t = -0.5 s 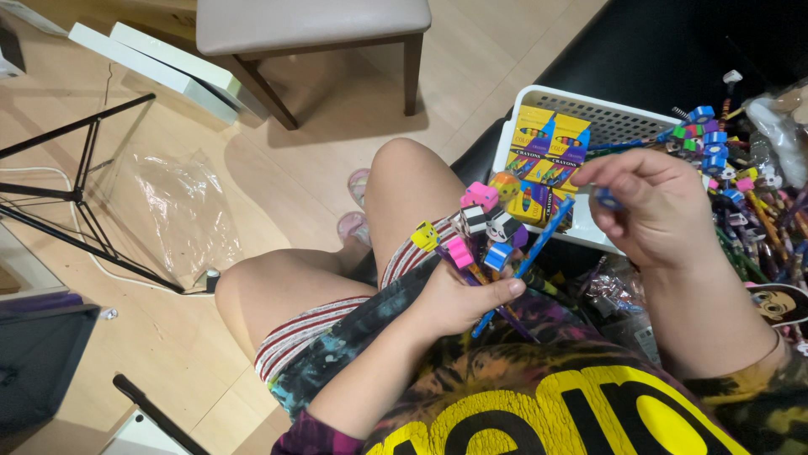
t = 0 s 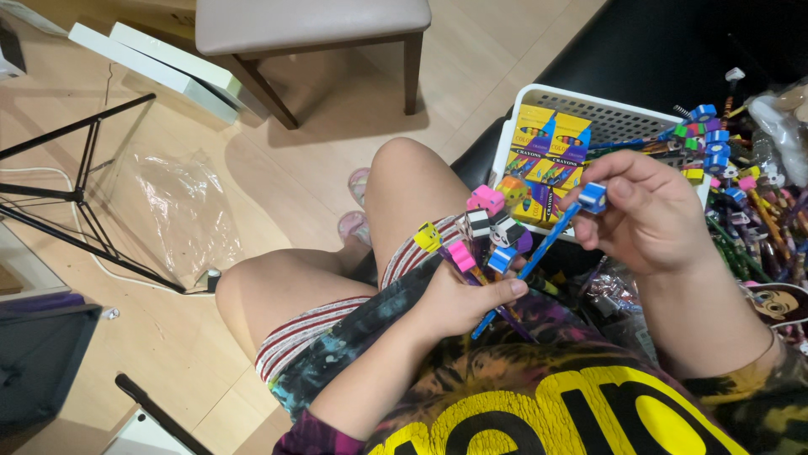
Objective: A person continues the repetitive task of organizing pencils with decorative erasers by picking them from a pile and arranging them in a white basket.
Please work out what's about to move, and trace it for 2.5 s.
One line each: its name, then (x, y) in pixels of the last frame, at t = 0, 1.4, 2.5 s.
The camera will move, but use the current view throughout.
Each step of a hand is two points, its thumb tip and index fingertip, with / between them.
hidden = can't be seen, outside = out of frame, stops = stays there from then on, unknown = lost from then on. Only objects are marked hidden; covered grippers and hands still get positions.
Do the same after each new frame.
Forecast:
bunch of pencils with decorative erasers: (477, 255) (473, 249) (461, 234)
blue pencil: (533, 259) (522, 267) (632, 137)
blue and white striped eraser topper: (592, 197) (560, 209) (685, 118)
left hand: (523, 291)/(519, 268) (519, 289)/(513, 279) (504, 266)/(498, 251)
right hand: (613, 191)/(592, 186) (566, 232)/(563, 206) (681, 138)/(708, 106)

